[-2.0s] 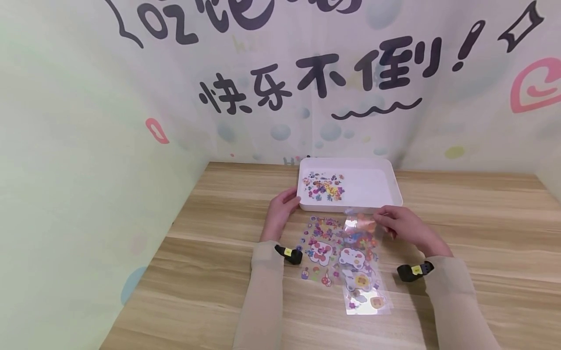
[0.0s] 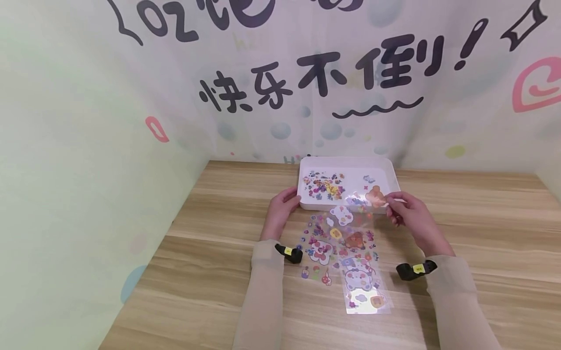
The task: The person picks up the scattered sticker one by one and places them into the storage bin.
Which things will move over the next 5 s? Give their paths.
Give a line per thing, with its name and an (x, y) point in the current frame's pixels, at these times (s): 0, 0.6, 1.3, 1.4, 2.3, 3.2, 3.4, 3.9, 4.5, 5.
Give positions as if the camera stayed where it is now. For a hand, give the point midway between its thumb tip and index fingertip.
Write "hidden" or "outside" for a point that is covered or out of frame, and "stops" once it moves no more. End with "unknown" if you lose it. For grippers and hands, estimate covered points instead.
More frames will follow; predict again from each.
clear sticker sheet with brown bear: (353, 209) (356, 197) (354, 188) (354, 187) (348, 184) (338, 180) stops
right hand: (386, 199) (390, 195) (387, 195) (386, 195) (379, 192) (368, 188) (365, 187) stops

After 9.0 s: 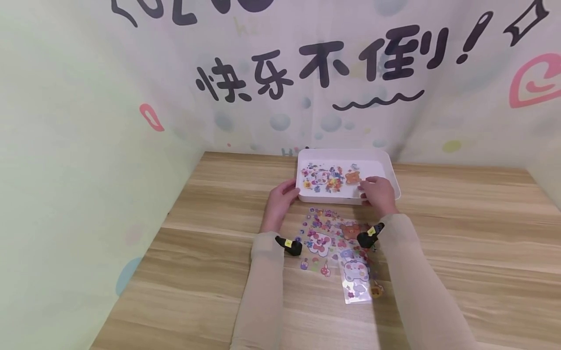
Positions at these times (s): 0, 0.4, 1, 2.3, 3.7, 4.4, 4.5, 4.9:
right hand: (362, 181) (360, 183) (360, 182) (367, 207) (361, 222) (360, 227) stops

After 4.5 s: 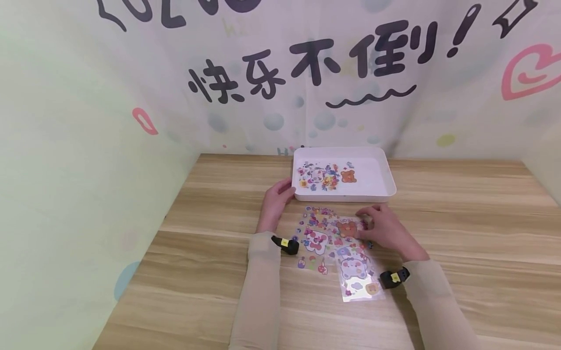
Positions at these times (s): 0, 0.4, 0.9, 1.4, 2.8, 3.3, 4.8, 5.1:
clear sticker sheet with brown bear: (356, 258) (356, 258) (355, 256) (354, 255) (341, 246) (342, 241) (344, 232) (344, 229)
right hand: (355, 225) (353, 226) (355, 226) (357, 226) (363, 221) (367, 216) (373, 211) (374, 211)

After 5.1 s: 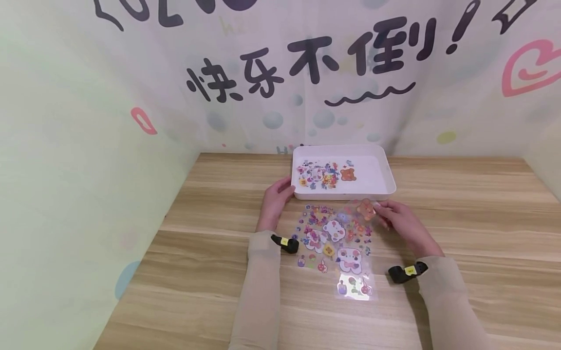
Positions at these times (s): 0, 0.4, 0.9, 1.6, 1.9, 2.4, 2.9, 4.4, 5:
clear sticker sheet with brown bear: (344, 227) (346, 219) (346, 213) (345, 202) (347, 196) (347, 188) (345, 177) (331, 160) (330, 162)
right hand: (374, 209) (379, 205) (380, 201) (380, 198) (381, 195) (381, 187) (379, 178) (362, 161) (359, 162)

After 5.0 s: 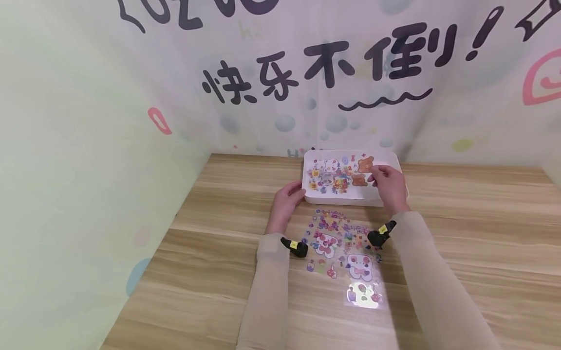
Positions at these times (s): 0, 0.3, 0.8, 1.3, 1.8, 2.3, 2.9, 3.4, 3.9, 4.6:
clear sticker sheet with brown bear: (342, 166) (339, 171) (338, 174) (337, 176) stops
right hand: (371, 167) (368, 169) (365, 171) (363, 173) (363, 174) (365, 174) (367, 177) (365, 180) (369, 179) (366, 171)

